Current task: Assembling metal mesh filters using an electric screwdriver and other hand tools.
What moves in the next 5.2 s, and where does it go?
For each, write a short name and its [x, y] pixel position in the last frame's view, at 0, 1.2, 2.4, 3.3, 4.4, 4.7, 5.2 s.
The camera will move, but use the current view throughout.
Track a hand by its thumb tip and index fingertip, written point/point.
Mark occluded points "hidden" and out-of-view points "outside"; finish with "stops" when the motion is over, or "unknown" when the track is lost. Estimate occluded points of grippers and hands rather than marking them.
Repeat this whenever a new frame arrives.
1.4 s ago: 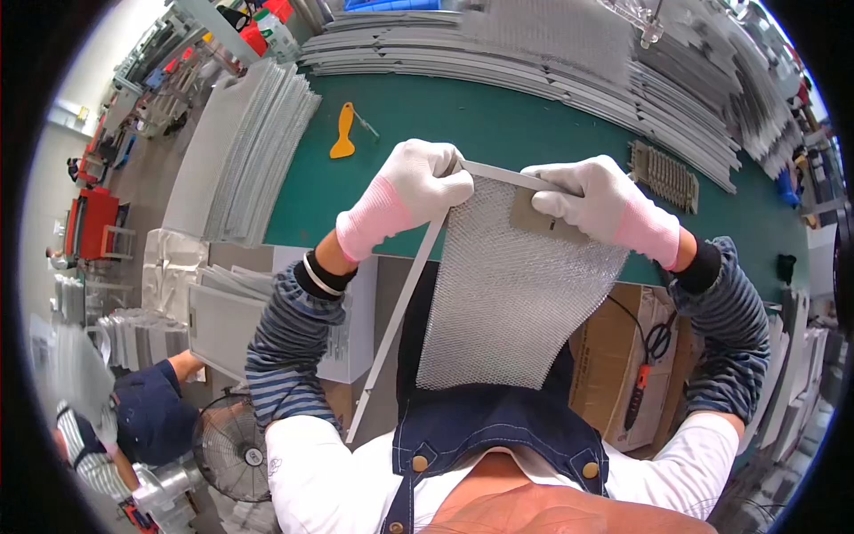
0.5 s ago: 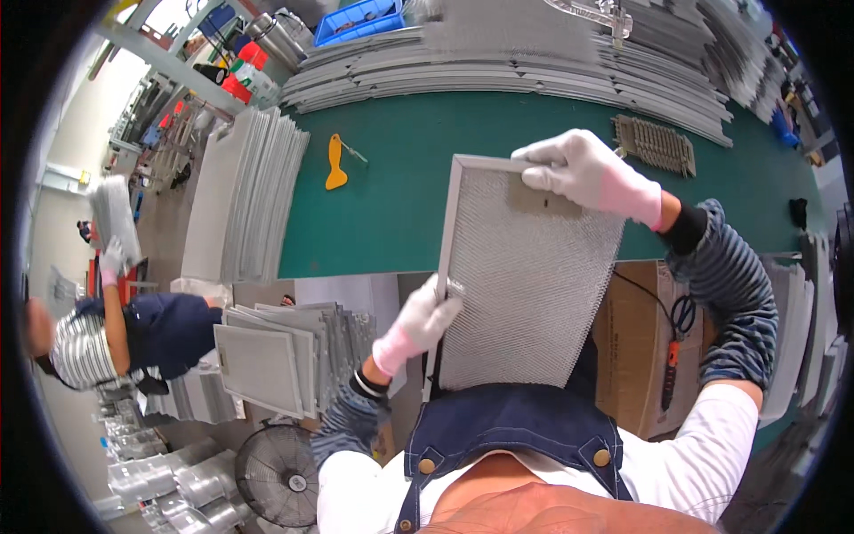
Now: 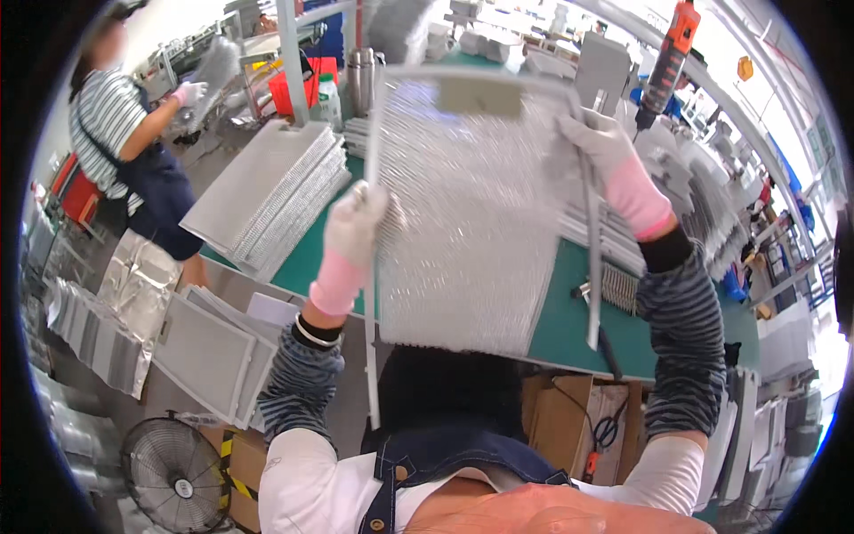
metal mesh filter with aluminium frame: [467, 214] [471, 400] [484, 404] [521, 294] [470, 404] [462, 399] [456, 383]
left hand: [377, 189]/[381, 207] [487, 355]/[480, 345] [535, 384]/[521, 363] [497, 263]/[495, 242] [412, 357]/[419, 351] [403, 336]/[424, 299] [370, 351]/[377, 342]
right hand: [556, 123]/[551, 136] [545, 371]/[532, 361] [557, 391]/[543, 377] [494, 410]/[492, 377] [438, 363]/[443, 358] [438, 371]/[448, 355] [484, 423]/[465, 376]

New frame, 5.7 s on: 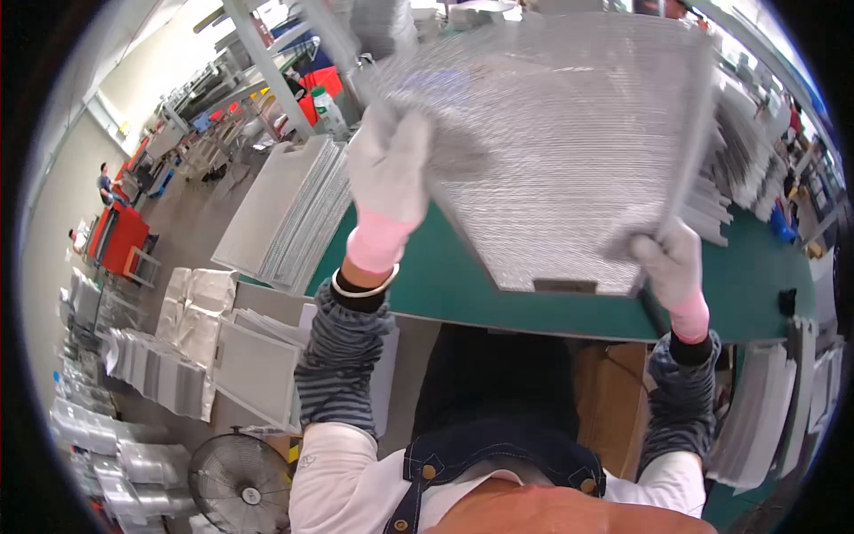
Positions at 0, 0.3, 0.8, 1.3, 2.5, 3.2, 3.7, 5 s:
metal mesh filter with aluminium frame: [554, 167] [599, 242] [506, 327] [521, 333] [517, 340] [518, 332] [522, 190] [475, 192]
small hammer with black handle: [649, 304] [649, 304] [649, 304] [649, 304] [649, 304] [649, 304] [649, 304] [634, 237]
left hand: [435, 138]/[408, 149] [532, 233]/[513, 213] [458, 259]/[449, 243] [465, 259]/[512, 205] [544, 283]/[539, 275] [487, 257]/[498, 199] [408, 202]/[403, 184] [577, 232]/[562, 217]
right hand: [625, 242]/[616, 231] [590, 276]/[585, 281] [573, 245]/[566, 248] [592, 267]/[583, 272] [577, 299]/[602, 260] [625, 281]/[605, 270] [672, 199]/[665, 192] [628, 227]/[624, 235]

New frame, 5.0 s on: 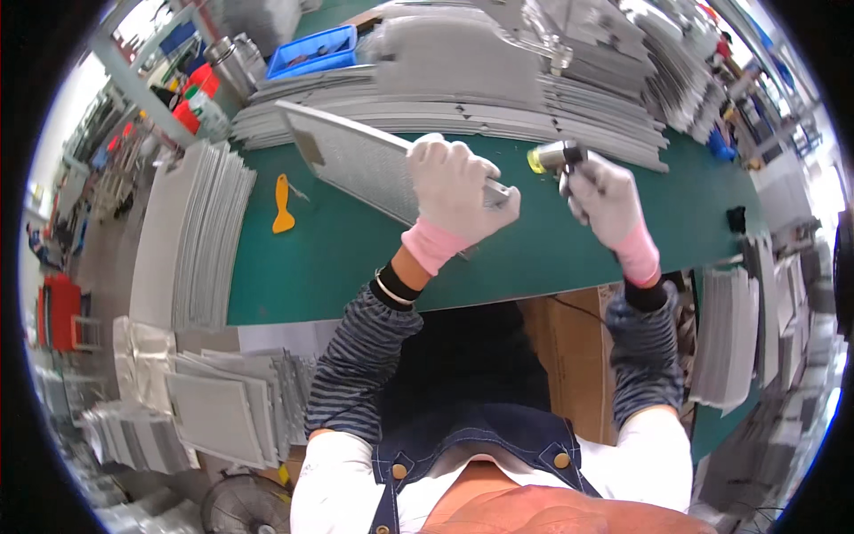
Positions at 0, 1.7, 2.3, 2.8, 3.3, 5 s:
metal mesh filter with aluminium frame: [374, 167] [366, 161] [367, 163] [370, 168] [378, 164] [426, 281]
small hammer with black handle: [576, 184] [582, 229] stops
electric screwdriver with grey screw feeder: [554, 29] hidden [520, 39] [537, 45] [609, 53] hidden
left hand: [508, 189]/[486, 176] [502, 196]/[486, 181] [510, 194]/[516, 163] [517, 196]/[504, 177] [523, 203]/[506, 186] [364, 285]/[359, 265]

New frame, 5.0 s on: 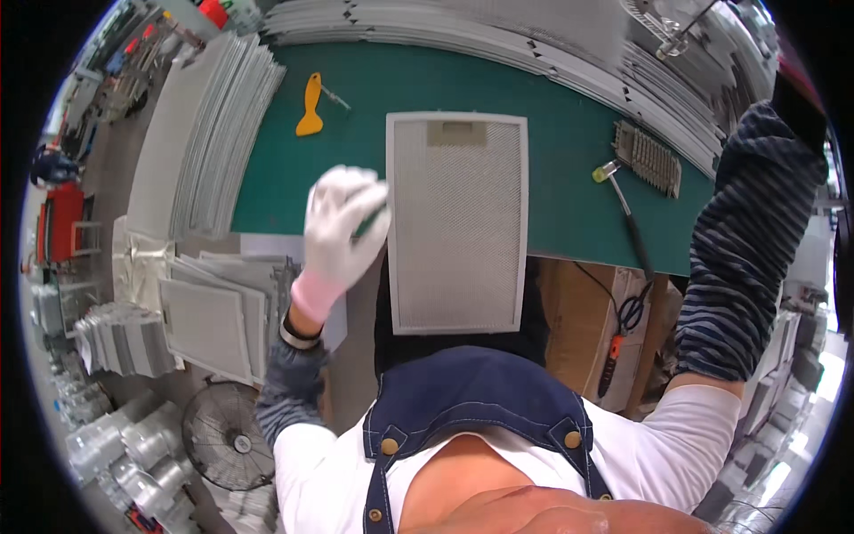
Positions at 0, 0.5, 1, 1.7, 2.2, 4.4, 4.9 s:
metal mesh filter with aluminium frame: [456, 223] [499, 160] [525, 248] [519, 248] [520, 260] [516, 251] [514, 249]
electric screwdriver with grey screw feeder: hidden hidden hidden [534, 96] [648, 94] [615, 40] [611, 68]
left hand: [385, 215]/[384, 193] [471, 101]/[446, 87] [506, 212]/[501, 195] [514, 222]/[511, 203] [505, 213]/[504, 206] [515, 205]/[518, 202] [512, 220]/[517, 189]

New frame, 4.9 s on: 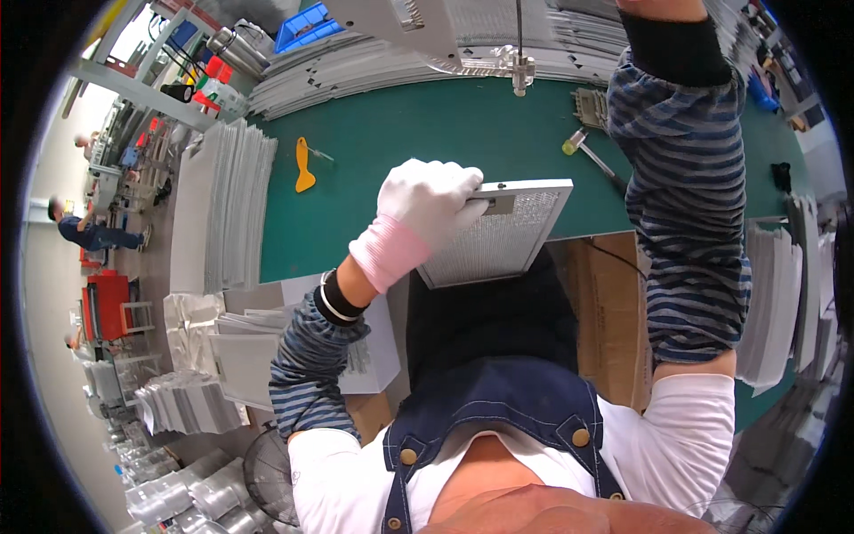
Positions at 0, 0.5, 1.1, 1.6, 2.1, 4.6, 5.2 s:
electric screwdriver with grey screw feeder: [406, 46] [408, 70] [416, 85] [405, 103] [429, 99] hidden outside
orange and black corded electric screwdriver: [660, 335] [660, 335] [660, 335] [660, 335] [660, 335] [660, 335] [782, 310]
left hand: [480, 208]/[474, 179] [485, 199]/[456, 187] [499, 208]/[469, 198] [496, 205]/[480, 179] [496, 209]/[479, 173] [435, 201]/[454, 191] [450, 191]/[483, 190]

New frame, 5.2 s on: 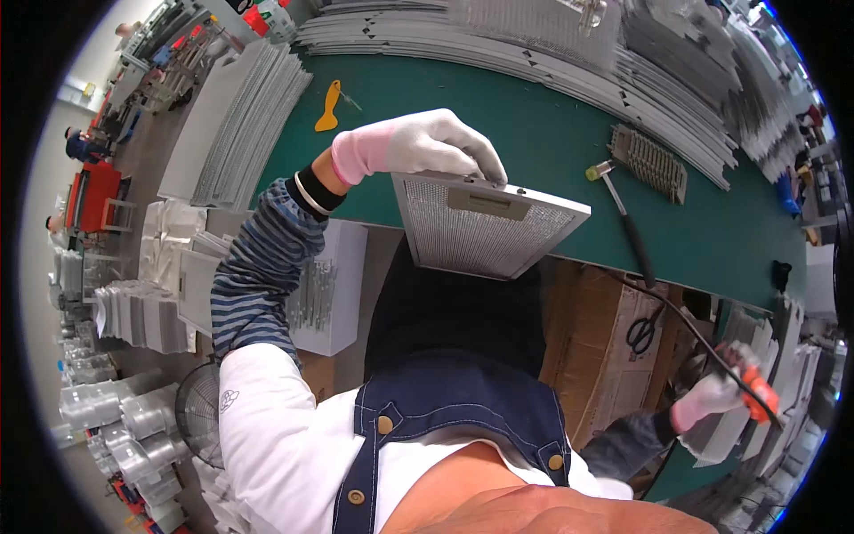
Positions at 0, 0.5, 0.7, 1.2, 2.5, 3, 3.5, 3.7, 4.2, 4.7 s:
metal mesh filter with aluminium frame: [478, 230] [464, 225] [464, 224] [460, 224] [466, 217] [462, 216] [466, 217] [468, 218] [471, 228] [472, 232]
orange and black corded electric screwdriver: [747, 387] [533, 62] [542, 53] [502, 53] [555, 44] [536, 44] [533, 50] [532, 60] [568, 63] [566, 59]
left hand: [468, 170]/[499, 181] [466, 173]/[496, 174] [464, 173]/[491, 177] [469, 185]/[486, 182] [480, 170]/[480, 159] [475, 170]/[465, 163] [474, 174]/[475, 167] [475, 181]/[482, 173] [464, 205]/[471, 153] [469, 205]/[479, 142]
right hand: [736, 368]/[750, 353] outside/[498, 10] outside/[499, 7] outside/[457, 19] [652, 3]/[527, 16] outside/[508, 30] outside/[493, 12] outside/[494, 1] [680, 48]/[500, 19] [676, 53]/[507, 32]

